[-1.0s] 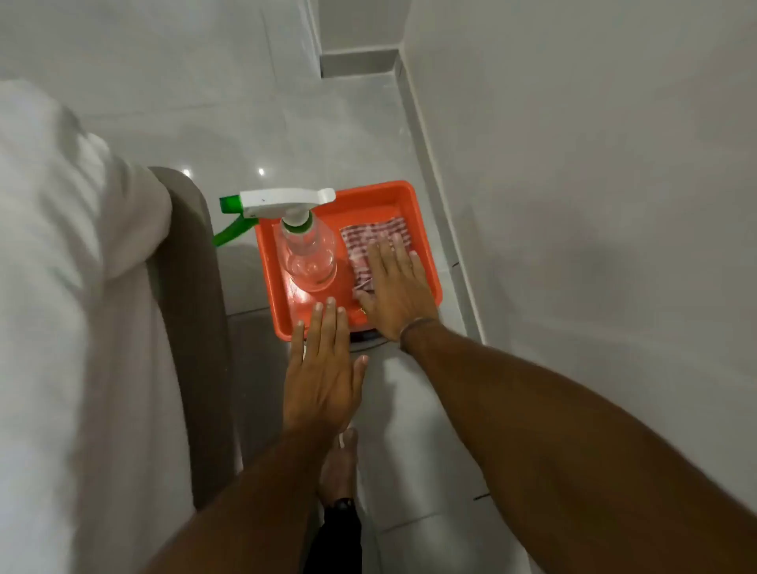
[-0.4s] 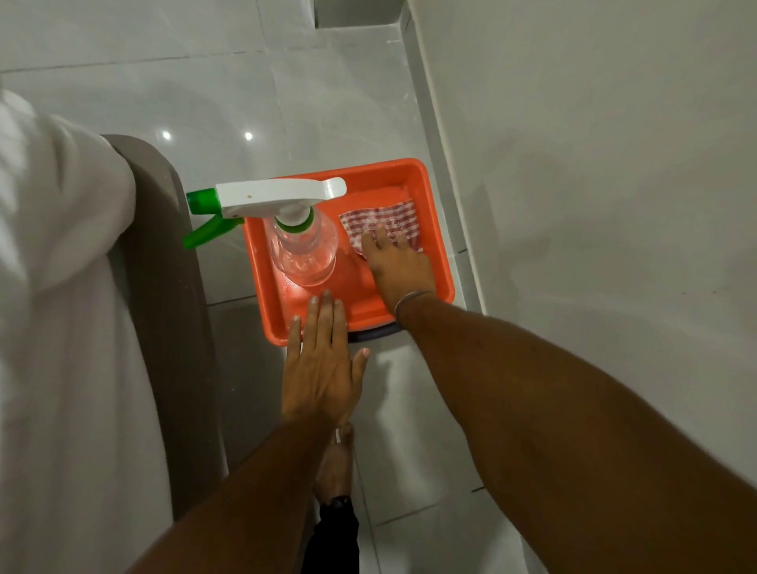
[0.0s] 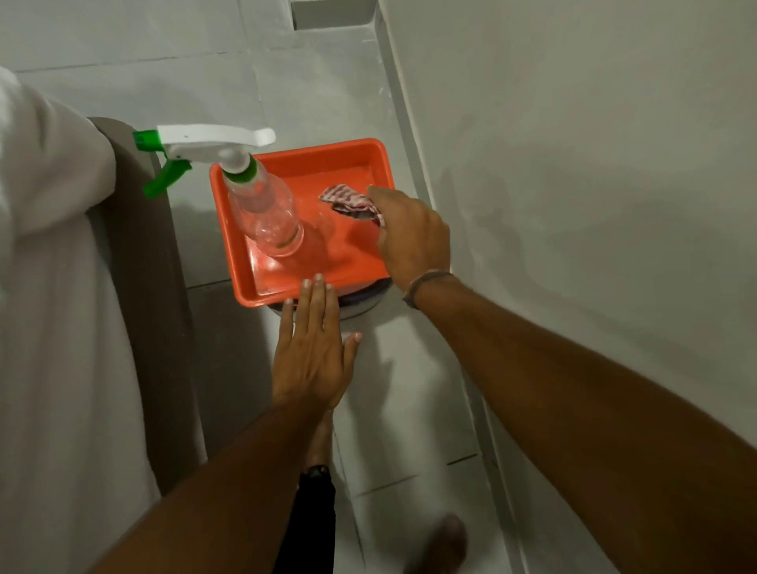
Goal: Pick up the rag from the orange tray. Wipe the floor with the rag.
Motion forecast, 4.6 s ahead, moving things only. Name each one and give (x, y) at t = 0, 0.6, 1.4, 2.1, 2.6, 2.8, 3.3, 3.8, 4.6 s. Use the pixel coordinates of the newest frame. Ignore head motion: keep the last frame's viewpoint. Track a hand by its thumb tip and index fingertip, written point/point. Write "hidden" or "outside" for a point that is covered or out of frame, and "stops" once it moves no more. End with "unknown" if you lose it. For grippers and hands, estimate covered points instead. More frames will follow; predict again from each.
red and white checkered rag: (355, 205) (431, 396) (423, 367) (442, 378) (458, 442) (465, 464) (437, 363) (461, 452) (437, 367)
left hand: (354, 330)/(325, 286) (420, 440)/(390, 399) (385, 396)/(374, 367) stops
right hand: (378, 218)/(374, 188) (446, 399)/(437, 384) (401, 379)/(416, 352) (432, 388)/(442, 365) (449, 449)/(460, 425) (453, 470)/(465, 448) (428, 369)/(439, 346) (451, 459)/(463, 435) (413, 389)/(438, 351)

